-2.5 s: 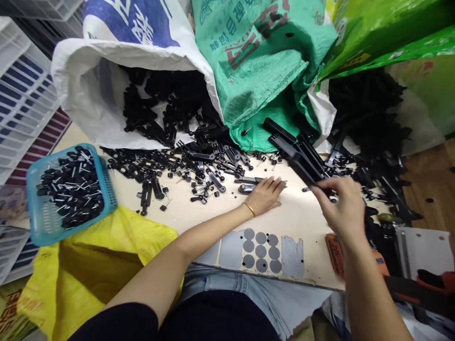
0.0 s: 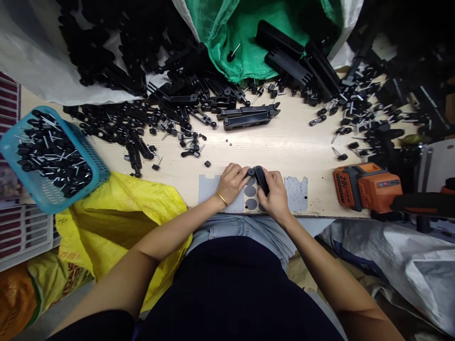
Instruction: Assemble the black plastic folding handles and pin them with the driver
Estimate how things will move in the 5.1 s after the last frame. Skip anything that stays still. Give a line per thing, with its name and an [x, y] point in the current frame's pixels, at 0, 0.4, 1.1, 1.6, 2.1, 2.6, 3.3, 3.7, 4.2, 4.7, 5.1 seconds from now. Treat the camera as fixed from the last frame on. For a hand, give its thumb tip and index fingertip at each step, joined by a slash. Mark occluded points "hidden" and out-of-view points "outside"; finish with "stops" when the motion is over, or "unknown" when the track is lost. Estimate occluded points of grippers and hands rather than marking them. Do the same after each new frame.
long black plastic handle body: [262, 181] [262, 177] [261, 172] [259, 174] [260, 176] [257, 179] [253, 166] [246, 160] [253, 179] [254, 197] [254, 203]
short black plastic link arm: [247, 174] [249, 172] [249, 177] [249, 178] hidden hidden [230, 188] [233, 186] [252, 212] [255, 236] [248, 223]
black plastic forked arm: hidden hidden hidden hidden hidden hidden [353, 74] [289, 162] [290, 149] [277, 158] [281, 169]
left hand: [250, 174]/[250, 167] [256, 173]/[257, 165] [252, 178]/[258, 160] [251, 180]/[256, 163] [251, 180]/[257, 164] [250, 181]/[262, 163] [243, 168]/[251, 163] [243, 163]/[249, 152] [260, 182]/[261, 174] [256, 204]/[260, 193] [253, 211]/[257, 200]
right hand: [260, 186]/[258, 166] [261, 187]/[259, 165] [261, 187]/[259, 164] [260, 184]/[257, 165] [261, 185]/[256, 167] [259, 189]/[253, 172] [349, 95]/[357, 84] [305, 158]/[299, 155] [283, 163]/[284, 164] [269, 167]/[262, 182] [270, 175]/[261, 189]

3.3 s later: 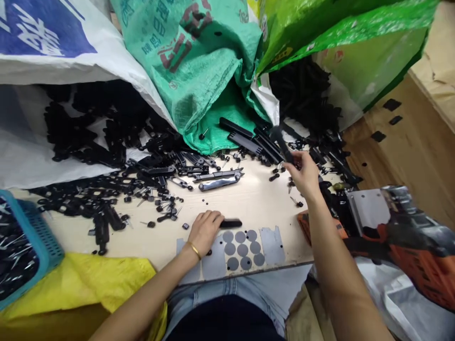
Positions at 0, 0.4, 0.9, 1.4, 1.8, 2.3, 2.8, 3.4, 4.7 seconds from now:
long black plastic handle body: [226, 224] [219, 216] [227, 236] [230, 258] [231, 265] [236, 258] [228, 231] [229, 227] [225, 217]
short black plastic link arm: [207, 250] [210, 246] [231, 276] [236, 310] [228, 292] [218, 274] [211, 258] [207, 250] [208, 230]
black plastic forked arm: [284, 147] [258, 210] [255, 204] [245, 213] [251, 223] [265, 232] [256, 232] [258, 227] [263, 225]
left hand: [218, 225]/[224, 220] [217, 220]/[222, 209] [234, 240]/[234, 231] [233, 266]/[235, 253] [231, 275]/[234, 261] [231, 265]/[235, 253] [222, 230]/[229, 222] [223, 224]/[229, 220] [168, 204]/[169, 198]
right hand: [284, 163]/[287, 156] [267, 211]/[263, 208] [249, 224]/[251, 222] [238, 231]/[234, 245] [240, 238]/[234, 253] [253, 237]/[244, 248] [251, 240]/[253, 231] [250, 225]/[247, 213] [281, 181]/[284, 173]

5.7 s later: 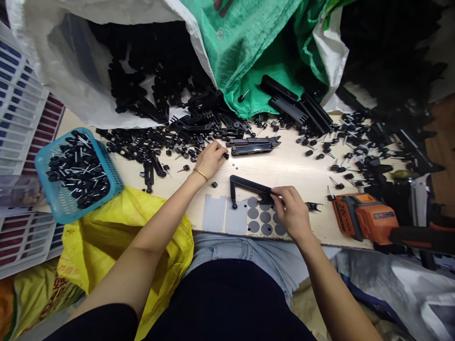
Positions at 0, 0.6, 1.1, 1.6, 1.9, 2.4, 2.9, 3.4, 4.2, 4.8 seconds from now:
long black plastic handle body: [252, 186] [252, 187] [252, 190] [251, 192] [252, 193] [256, 212] [251, 226] [250, 223] [252, 214] [260, 189]
short black plastic link arm: [233, 193] [234, 195] [233, 198] [234, 202] [233, 209] [257, 250] [258, 257] [247, 255] [251, 243] [229, 188]
black plastic forked arm: [290, 204] [292, 206] [290, 206] [291, 205] [287, 201] [294, 182] [287, 178] [285, 185] [289, 177] [304, 197]
small black cap nut: [225, 155] [224, 169] [228, 179] [231, 185] hidden hidden hidden hidden hidden hidden
left hand: [222, 157]/[227, 153] [229, 175]/[226, 167] [231, 181]/[231, 175] [229, 187]/[233, 186] [243, 197]/[247, 189] [259, 224]/[259, 212] [262, 213]/[267, 212] [262, 202]/[268, 207] [269, 218]/[272, 197] [254, 196]/[267, 183]
right hand: [276, 194]/[272, 192] [275, 196]/[275, 193] [274, 199]/[274, 195] [273, 198]/[271, 195] [282, 205]/[284, 200] [293, 183]/[275, 196] [284, 185]/[271, 202] [283, 194]/[269, 206] [286, 181]/[271, 193] [322, 208]/[335, 213]

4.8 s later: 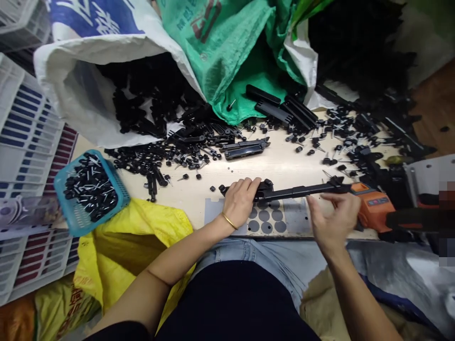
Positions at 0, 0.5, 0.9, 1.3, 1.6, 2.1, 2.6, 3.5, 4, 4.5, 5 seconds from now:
long black plastic handle body: [255, 189] [254, 195] [262, 189] [254, 184] [252, 185] [247, 194] [244, 190] [248, 200] [256, 250] [259, 221] [246, 195]
short black plastic link arm: [225, 190] [228, 187] [249, 191] [243, 186] [237, 191] [223, 194] [222, 190] hidden hidden hidden hidden
black plastic forked arm: [299, 191] [279, 209] [288, 207] [275, 210] [275, 209] [270, 215] [262, 212] [266, 217] [276, 253] [272, 225] [256, 191]
left hand: [246, 194]/[258, 180] [249, 198]/[261, 191] [245, 190]/[235, 170] [261, 189]/[254, 191] [250, 199]/[249, 195] [228, 173]/[227, 190] [221, 166]/[228, 182] [238, 204]/[255, 188] [258, 271]/[268, 233] [267, 245]/[261, 201] [248, 202]/[255, 181]
right hand: [309, 198]/[323, 202] [280, 213]/[287, 211] [286, 212]/[295, 214] [272, 214]/[282, 217] [280, 211]/[286, 213] [276, 219]/[279, 221] [271, 216]/[272, 220] [271, 222]/[276, 221] [268, 265]/[282, 267] [290, 212]/[260, 203] [284, 138]/[279, 140]

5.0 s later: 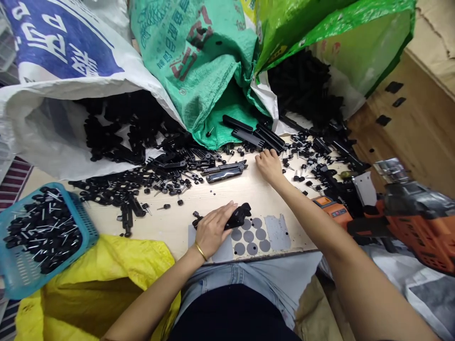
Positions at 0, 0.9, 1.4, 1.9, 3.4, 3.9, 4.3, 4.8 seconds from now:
long black plastic handle body: [229, 218] [222, 206] [232, 197] [226, 178] [220, 183] stops
black plastic forked arm: [238, 213] [223, 200] [230, 190] [225, 173] [221, 176] stops
long black plastic handle body: hidden [249, 140] [249, 140] [247, 137] [236, 202] stops
left hand: [231, 224]/[236, 203] [235, 217]/[239, 199] [243, 207]/[245, 187] [230, 185]/[237, 171] [223, 205]/[225, 201] [230, 216]/[235, 215] [230, 214]/[235, 213] [237, 218]/[235, 211]
right hand: [258, 159]/[254, 161] [261, 196]/[259, 196] [249, 200]/[245, 188] [254, 152]/[252, 147] [239, 223]/[235, 220] [243, 221]/[241, 218] [243, 218]/[244, 218] [243, 216]/[245, 219]

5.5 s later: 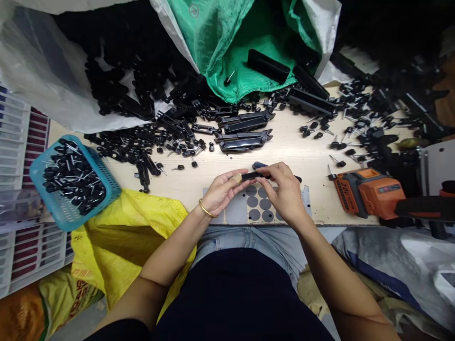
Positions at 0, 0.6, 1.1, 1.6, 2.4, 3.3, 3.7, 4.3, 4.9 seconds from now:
short black plastic link arm: [251, 176] [249, 177] [248, 177] [247, 178] [242, 185] [244, 176] [243, 176] [241, 178] [248, 178]
long black plastic handle body: [263, 168] [263, 168] [263, 168] [263, 168] [263, 168] [269, 174] [289, 172] [271, 188] [259, 182]
left hand: [244, 175]/[249, 170] [245, 175]/[248, 170] [246, 174]/[248, 170] [244, 175]/[246, 171] [249, 182]/[242, 180] [249, 179]/[245, 166] [247, 179]/[245, 169] [246, 179]/[244, 171] [250, 178]/[250, 171]
right hand: [260, 177]/[256, 173] [258, 175]/[260, 176] [259, 174]/[259, 177] [258, 175]/[257, 179] [248, 192]/[254, 191] [267, 177]/[272, 175] [297, 185]/[306, 173] [264, 181]/[264, 169] [256, 187]/[260, 170]

